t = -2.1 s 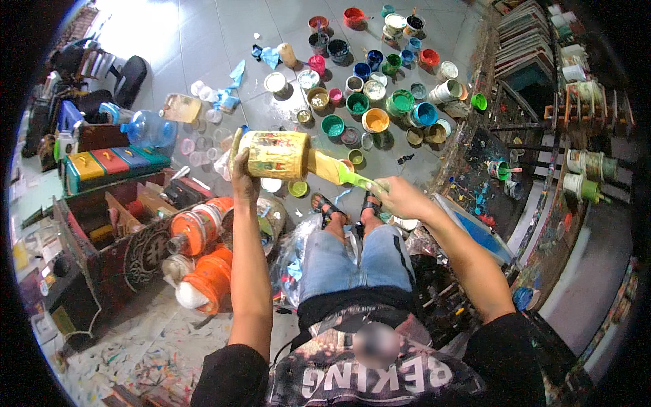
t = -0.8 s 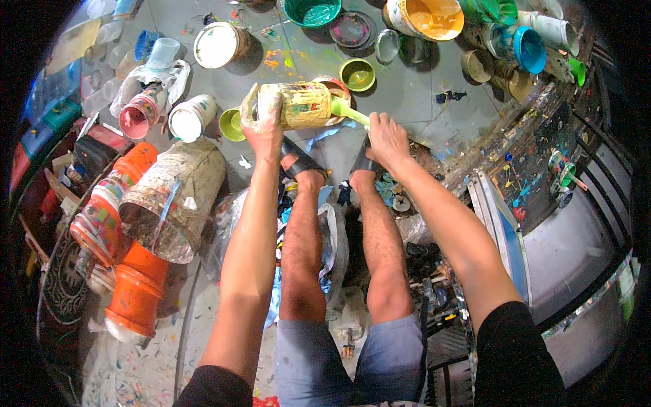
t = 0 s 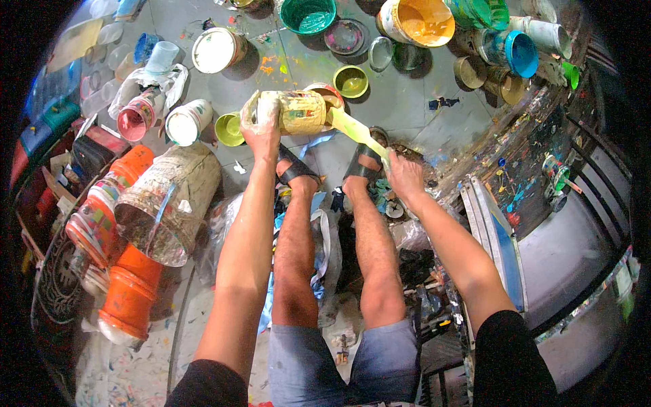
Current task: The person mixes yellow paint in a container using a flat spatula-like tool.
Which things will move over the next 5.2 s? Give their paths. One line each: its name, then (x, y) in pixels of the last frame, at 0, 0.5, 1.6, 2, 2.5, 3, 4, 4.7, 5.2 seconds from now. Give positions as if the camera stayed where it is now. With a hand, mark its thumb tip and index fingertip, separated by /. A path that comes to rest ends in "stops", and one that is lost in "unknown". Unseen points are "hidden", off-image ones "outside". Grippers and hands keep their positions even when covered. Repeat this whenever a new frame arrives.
yellow paint container: (291, 113) (290, 114) (271, 120) (235, 122) (73, 219) hidden hidden hidden hidden
green-handled paint spatula: (367, 140) (380, 152) (377, 138) (395, 159) hidden hidden hidden hidden hidden
left hand: (274, 103)/(260, 96) (267, 105)/(252, 99) (231, 115)/(245, 106) (182, 125)/(210, 101) (42, 232)/(43, 173) unknown
right hand: (389, 166)/(391, 150) (401, 186)/(404, 173) (403, 160)/(409, 146) (438, 208)/(442, 191) unknown

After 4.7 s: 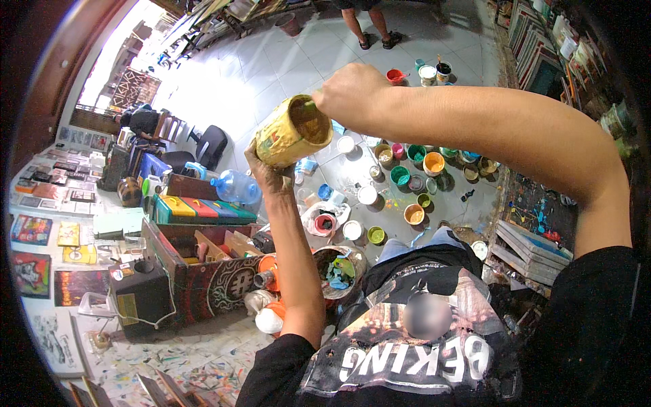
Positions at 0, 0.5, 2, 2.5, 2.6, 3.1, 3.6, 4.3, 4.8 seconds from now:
yellow paint container: (293, 131) (287, 121) (290, 114) (296, 122) (298, 124) (292, 117) (287, 109) (287, 110) (289, 105)
green-handled paint spatula: (308, 106) (298, 82) (315, 87) (329, 117) (330, 121) (322, 95) (310, 88) (311, 90) (323, 95)
left hand: (250, 141)/(265, 124) (247, 130)/(263, 113) (253, 118)/(269, 90) (254, 118)/(275, 87) (258, 124)/(279, 92) (257, 114)/(273, 87) (282, 99)/(281, 78) (253, 106)/(276, 81) (255, 100)/(278, 74)
right hand: (341, 107)/(336, 101) (348, 83)/(341, 72) (348, 112)/(348, 105) (364, 131)/(359, 121) (362, 128)/(359, 119) (349, 109)/(349, 102) (336, 93)/(340, 85) (342, 100)/(345, 88) (351, 98)/(351, 90)

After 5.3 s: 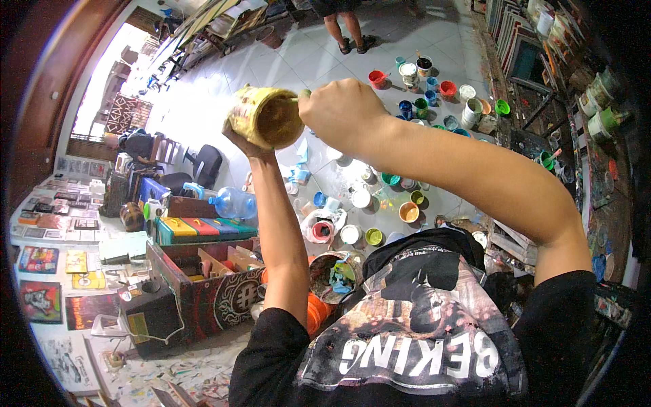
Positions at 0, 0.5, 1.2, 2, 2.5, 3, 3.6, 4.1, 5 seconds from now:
yellow paint container: (267, 117) (271, 116) (289, 110) (332, 164) (382, 210) (391, 215) (399, 219) (399, 220) (391, 220)
green-handled paint spatula: (293, 100) (312, 104) (327, 146) (392, 171) (426, 203) (422, 213) (431, 219) (440, 220) (433, 220)
left hand: (226, 123)/(245, 96) (226, 120)/(243, 88) (234, 97)/(261, 71) (303, 161)/(312, 151) (366, 209)/(368, 209) (379, 215)/(379, 215) (390, 217)/(384, 220) (389, 218)/(384, 221) (375, 222)/(382, 218)
right hand: (322, 114)/(322, 107) (335, 97)/(334, 97) (338, 151)/(327, 161) (417, 175)/(416, 175) (444, 202)/(440, 199) (435, 214)/(432, 209) (446, 223)/(441, 217) (456, 225)/(452, 219) (444, 221)/(445, 222)

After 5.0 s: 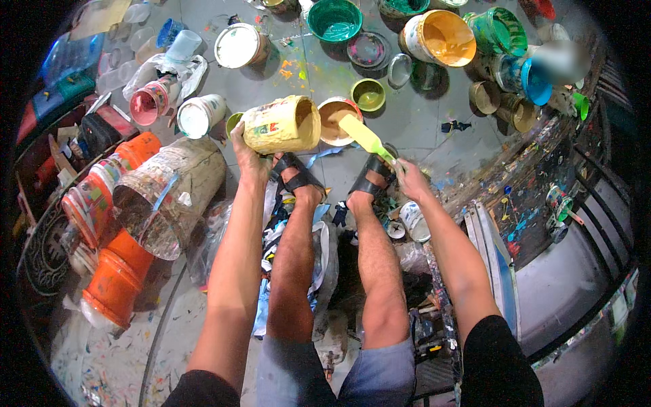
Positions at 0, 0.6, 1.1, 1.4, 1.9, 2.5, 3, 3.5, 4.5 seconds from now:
yellow paint container: (281, 125) (179, 177) hidden hidden hidden hidden hidden hidden hidden
green-handled paint spatula: (374, 146) (393, 210) hidden hidden hidden hidden hidden hidden hidden
left hand: (239, 121)/(264, 111) (133, 172)/(157, 134) unknown
right hand: (395, 163)/(395, 164) (460, 278)/(468, 264) unknown

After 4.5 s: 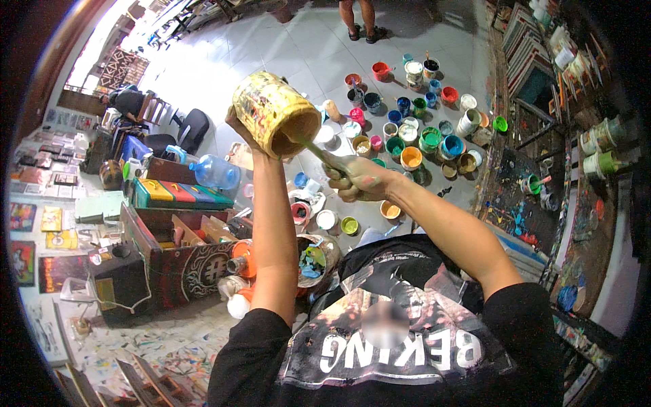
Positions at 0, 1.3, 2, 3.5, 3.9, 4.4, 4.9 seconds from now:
yellow paint container: (276, 114) (372, 207) (379, 211) (321, 184) (334, 182) (345, 184) (330, 183)
green-handled paint spatula: (313, 149) (407, 205) (414, 218) (334, 157) (338, 160) (356, 174) (353, 164)
left hand: (226, 109)/(259, 80) (359, 204)/(353, 206) (371, 208)/(363, 211) (301, 190)/(315, 174) (299, 186)/(315, 170) (307, 186)/(324, 172) (290, 194)/(302, 170)
right hand: (325, 162)/(338, 175) (423, 208)/(426, 208) (428, 223)/(426, 216) (365, 158)/(365, 154) (364, 161)/(363, 158) (384, 165)/(384, 163) (373, 158)/(381, 153)

